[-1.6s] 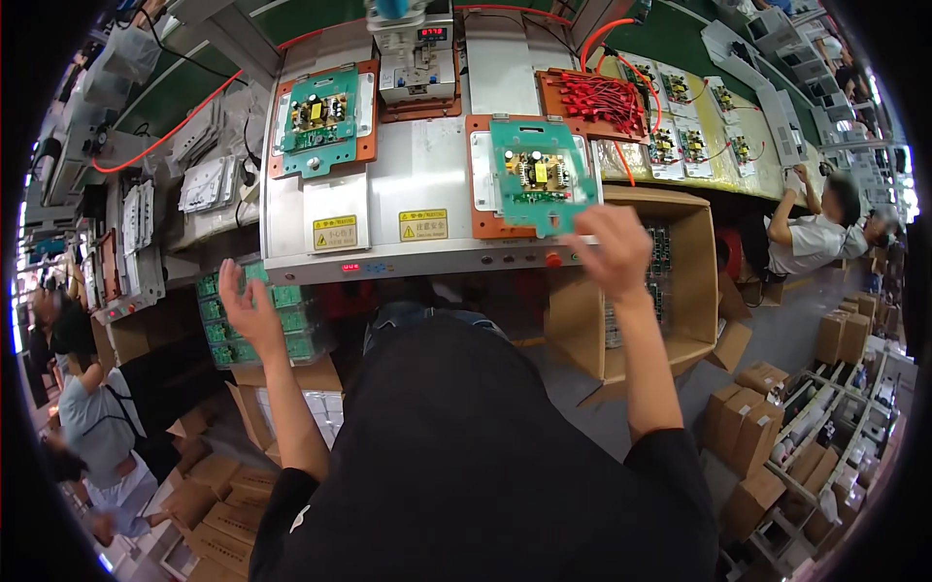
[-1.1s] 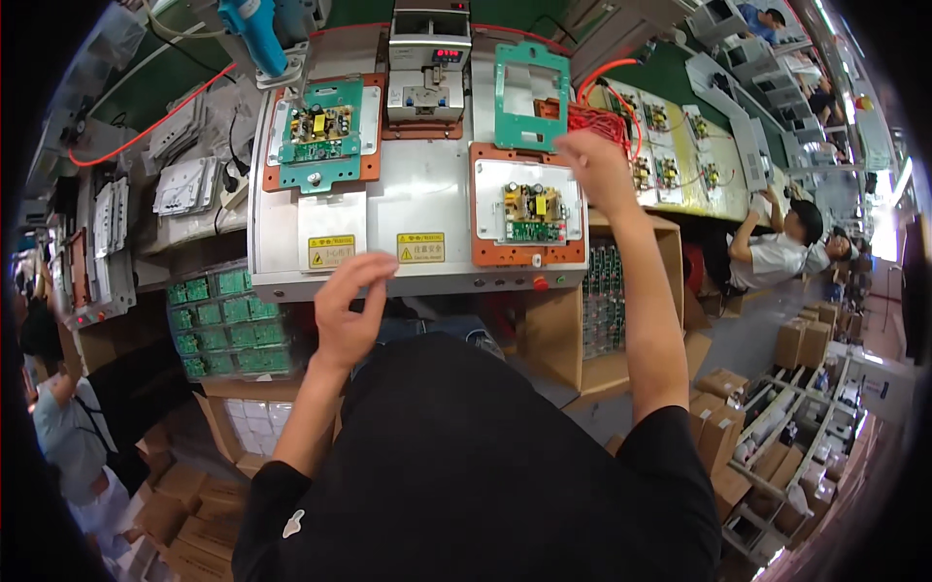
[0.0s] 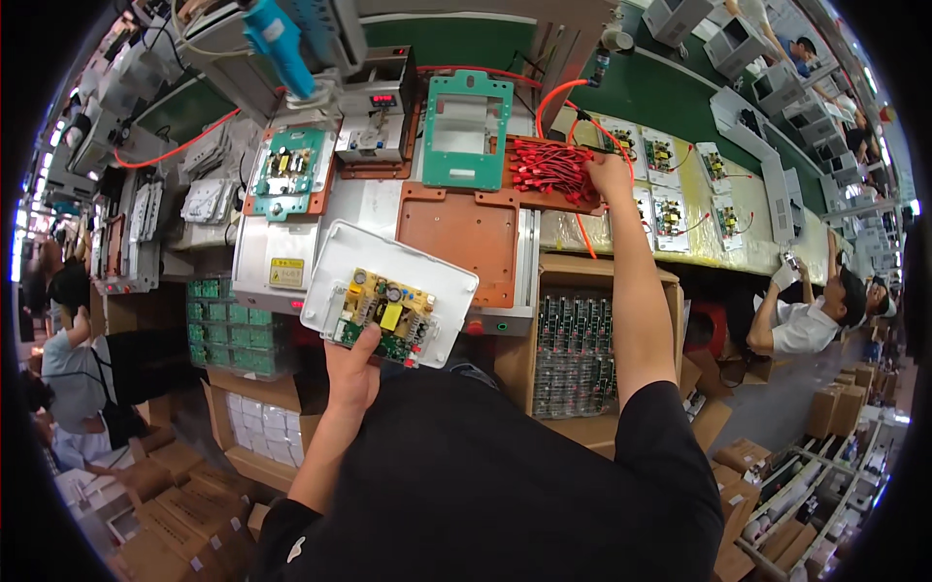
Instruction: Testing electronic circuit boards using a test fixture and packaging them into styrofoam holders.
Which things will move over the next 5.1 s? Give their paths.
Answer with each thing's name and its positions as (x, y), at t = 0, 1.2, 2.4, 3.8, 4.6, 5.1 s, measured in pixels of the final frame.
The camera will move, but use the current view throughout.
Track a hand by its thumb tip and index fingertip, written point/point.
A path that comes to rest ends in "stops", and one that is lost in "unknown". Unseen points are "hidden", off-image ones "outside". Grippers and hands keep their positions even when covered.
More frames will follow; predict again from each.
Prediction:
white plate with mounted circuit boards: (389, 295) (356, 275) (607, 306) hidden hidden hidden
white plastic base plate: (208, 199) (208, 199) (208, 199) (245, 190) (427, 257) (436, 235)
red and black connector wire: (585, 163) (452, 244) (622, 330) hidden hidden hidden
left hand: (375, 326)/(356, 289) (409, 311)/(379, 273) (480, 331)/(489, 306) (252, 217)/(252, 197) (464, 305)/(495, 287) (398, 266)/(420, 245)
right hand: (587, 158)/(595, 164) (463, 257)/(461, 239) (617, 339)/(624, 323) (718, 376)/(715, 373) (631, 406)/(634, 397) (569, 381)/(570, 375)

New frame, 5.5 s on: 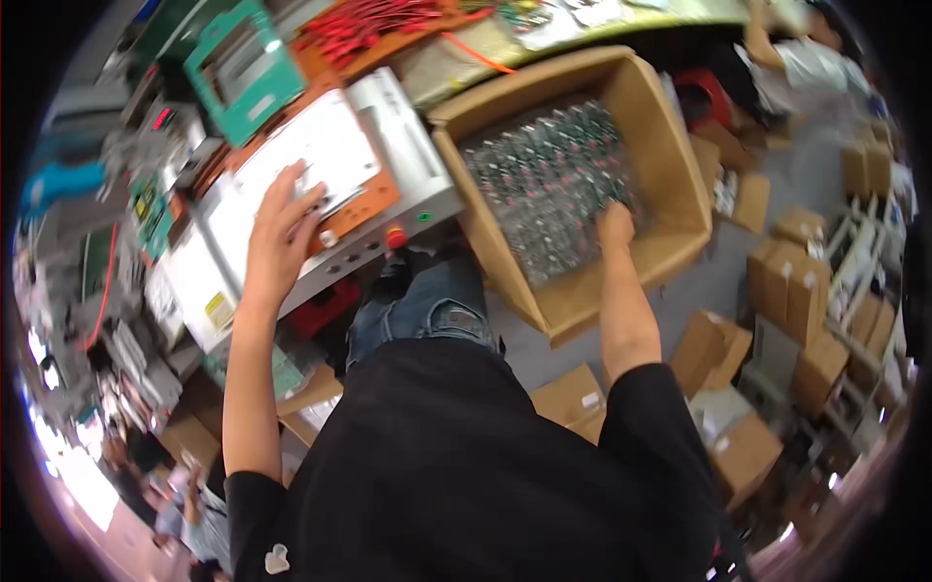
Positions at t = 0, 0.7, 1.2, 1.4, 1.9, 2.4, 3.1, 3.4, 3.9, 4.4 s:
green hinged fixture cover: (245, 70) (245, 70) (245, 70) (245, 70) (245, 70) (245, 70) (297, 141) (318, 133) (258, 161) (258, 161)
white plastic base plate: (309, 157) (265, 154) stops
narrow green circuit board: (617, 196) (344, 152) (359, 157) (354, 153) (334, 156) (296, 178) stops
left hand: (315, 217)/(323, 187) (355, 175)/(346, 145) (382, 170)/(377, 147) (382, 161)/(378, 140) (381, 151)/(378, 130) (405, 171)/(385, 152) (436, 183)/(421, 174) (422, 182)/(409, 171) (327, 184)/(320, 180) (281, 269)/(264, 278)
right hand: (605, 212)/(609, 209) (399, 124)/(397, 124) (422, 122)/(423, 120) (422, 118)/(426, 113) (417, 101)/(425, 102) (413, 69)/(409, 56) (461, 131)/(439, 132) (474, 163)/(442, 157) (523, 120)/(498, 124) (414, 216)/(388, 234)

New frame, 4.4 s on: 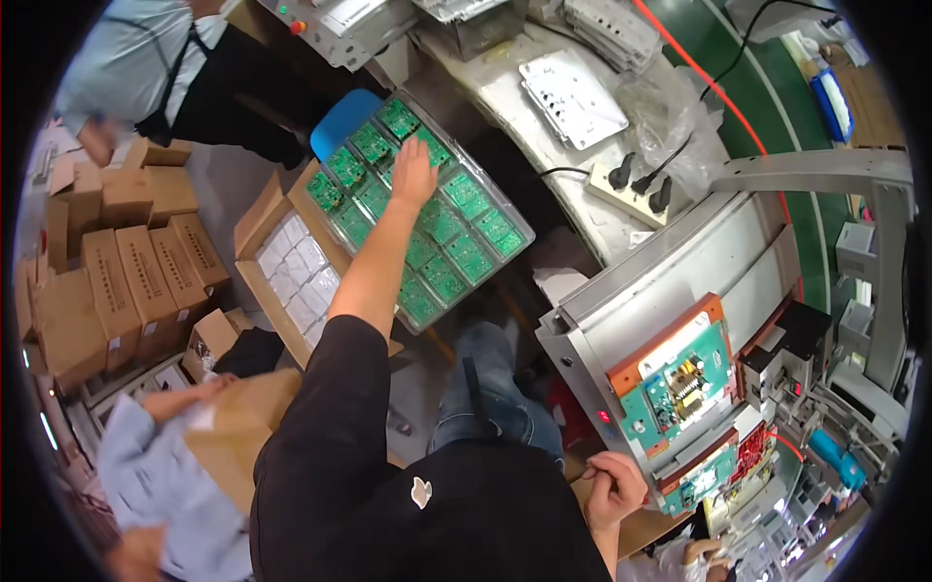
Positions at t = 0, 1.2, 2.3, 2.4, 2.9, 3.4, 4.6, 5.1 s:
green hinged fixture cover: (679, 390) (679, 390) (679, 390) (679, 390) (660, 379) (651, 370) (703, 257) (744, 374)
white plate with mounted circuit boards: (683, 387) (683, 387) (683, 387) (683, 387) (683, 387) (683, 387) (683, 387) (599, 451)
yellow and green power board: (427, 150) (684, 480) (739, 443) stops
left hand: (434, 165)/(420, 141) (613, 413)/(640, 401) (513, 380)/(521, 377) (501, 374)/(509, 371) (577, 357)/(593, 342) (580, 348)/(596, 336) (482, 255)/(495, 250) (502, 355)/(523, 313)
right hand: (605, 467)/(597, 460) (628, 426)/(649, 416) (566, 404)/(555, 401) (580, 403)/(564, 400) (554, 402)/(542, 404) (541, 411)/(539, 410) (621, 259)/(619, 257) (603, 382)/(609, 379)

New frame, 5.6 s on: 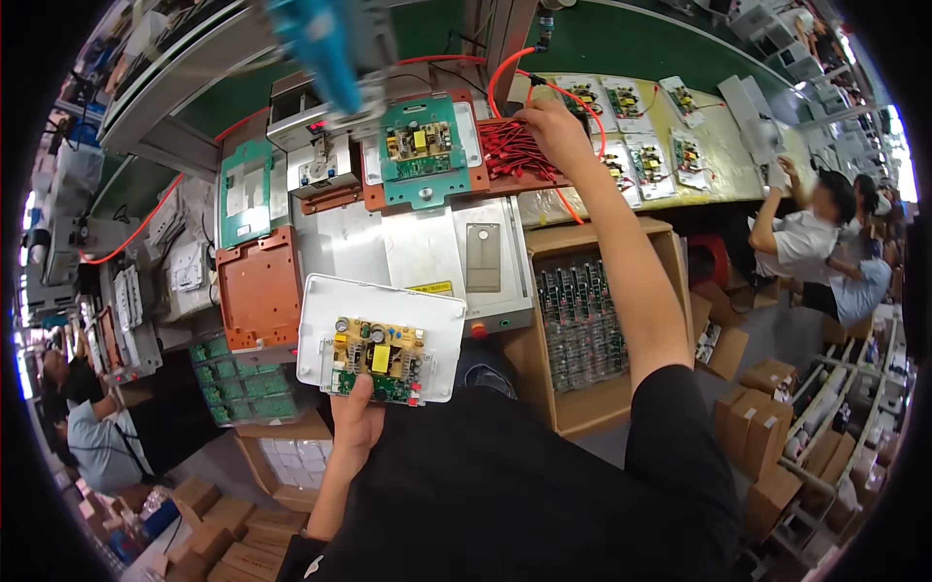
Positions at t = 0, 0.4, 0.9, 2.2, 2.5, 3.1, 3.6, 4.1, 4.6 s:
white plate with mounted circuit boards: (380, 340) (382, 319) (388, 266) (413, 288) (408, 266) (655, 235) (709, 138) hidden hidden
white plastic base plate: (186, 266) (186, 266) (186, 266) (186, 266) (186, 266) (186, 266) (186, 266) (186, 266) (229, 230)
red and black connector wire: (513, 125) (512, 124) (589, 95) (471, 248) (467, 270) (667, 243) hidden hidden hidden
left hand: (364, 378)/(350, 335) (366, 357)/(346, 318) (400, 305)/(383, 268) (437, 325)/(420, 289) (412, 301)/(399, 272) (477, 362)/(491, 335) (478, 381)/(491, 350) (278, 253)/(276, 239) (241, 258)/(240, 243)
right hand: (531, 125)/(526, 117) (519, 130)/(517, 122) (604, 112)/(591, 93) (481, 258)/(478, 244) (500, 259)/(490, 248) (664, 258)/(666, 248) (715, 218)/(708, 213) (697, 229)/(691, 232) (694, 312)/(688, 308)

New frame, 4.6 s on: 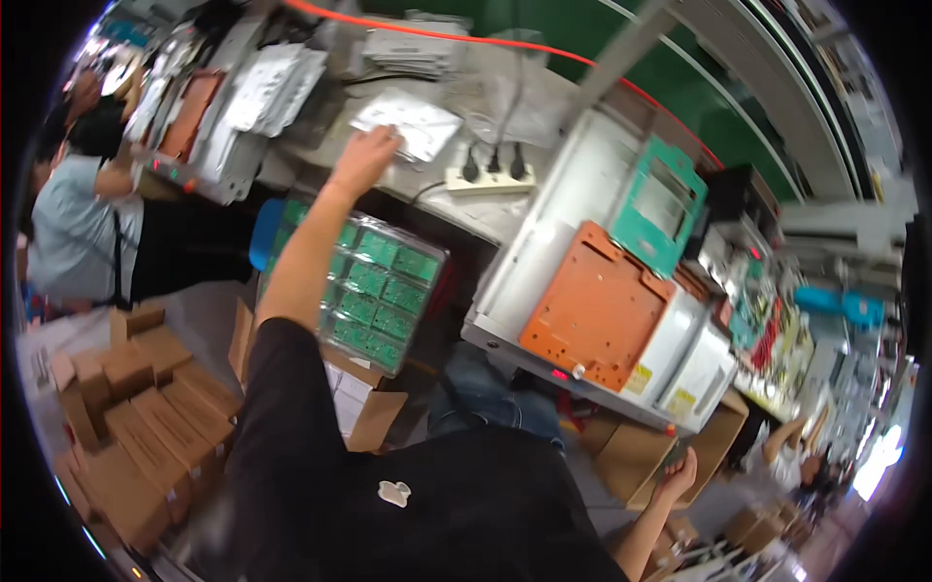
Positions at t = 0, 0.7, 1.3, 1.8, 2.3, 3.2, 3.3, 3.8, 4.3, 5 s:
white plastic base plate: (408, 124) (531, 266) (402, 156) (504, 224) (609, 289) stops
narrow green circuit board: hidden hidden (619, 427) (646, 413) (694, 384) (594, 317) (586, 318) (591, 314) (588, 310) (583, 315)
left hand: (376, 151)/(389, 136) (466, 286)/(513, 271) (352, 204)/(390, 190) (454, 242)/(473, 220) (657, 348)/(663, 312) (541, 285)/(550, 275) (536, 290)/(544, 282) (552, 290)/(564, 277) (545, 283)/(557, 270) (539, 282)/(548, 269)
right hand: (691, 447)/(688, 441) (635, 441)/(636, 434) (605, 431)/(604, 430) (634, 432)/(638, 434) (699, 373)/(695, 361) (582, 303)/(591, 282) (582, 304)/(590, 286) (588, 301)/(594, 285) (582, 297)/(587, 280) (573, 301)/(580, 281)

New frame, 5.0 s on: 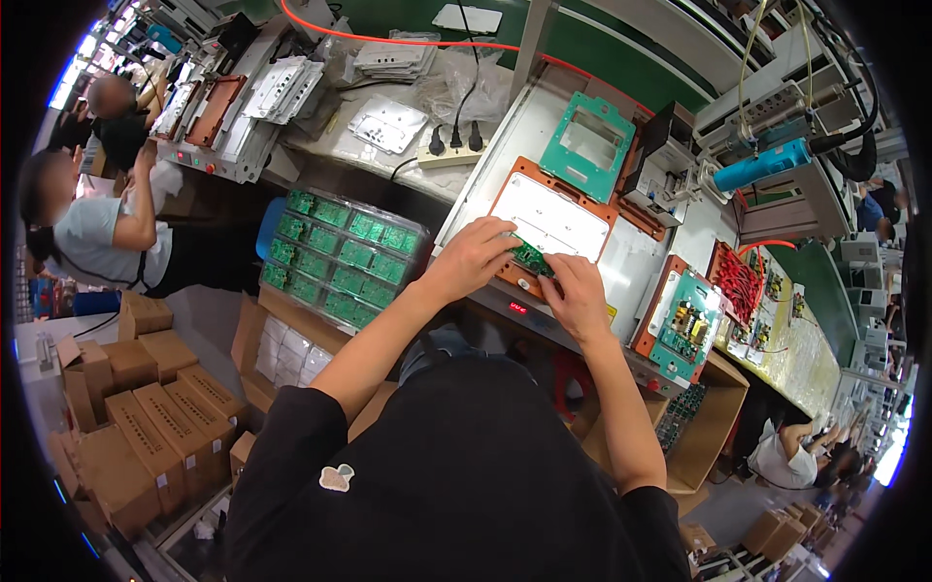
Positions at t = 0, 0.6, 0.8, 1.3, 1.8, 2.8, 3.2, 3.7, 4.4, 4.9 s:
green hinged fixture cover: (588, 145) (588, 145) (588, 145) (588, 145) (580, 144) (544, 231) (543, 235) (543, 233) (552, 226) (523, 209)
left hand: (509, 257)/(517, 243) (512, 236)/(518, 224) (521, 225)/(522, 218) (519, 243)/(525, 230) (533, 290)/(527, 279) (521, 277)/(515, 256) (515, 275)/(506, 256) (530, 279)/(530, 259) (541, 244)/(551, 237) (325, 285)/(309, 268)
right hand: (545, 278)/(549, 256) (549, 267)/(553, 248) (556, 256)/(560, 241) (556, 270)/(561, 249) (600, 122)/(609, 104) (565, 299)/(551, 273) (563, 285)/(555, 266) (566, 280)/(557, 267) (584, 280)/(570, 249) (601, 333)/(586, 329)

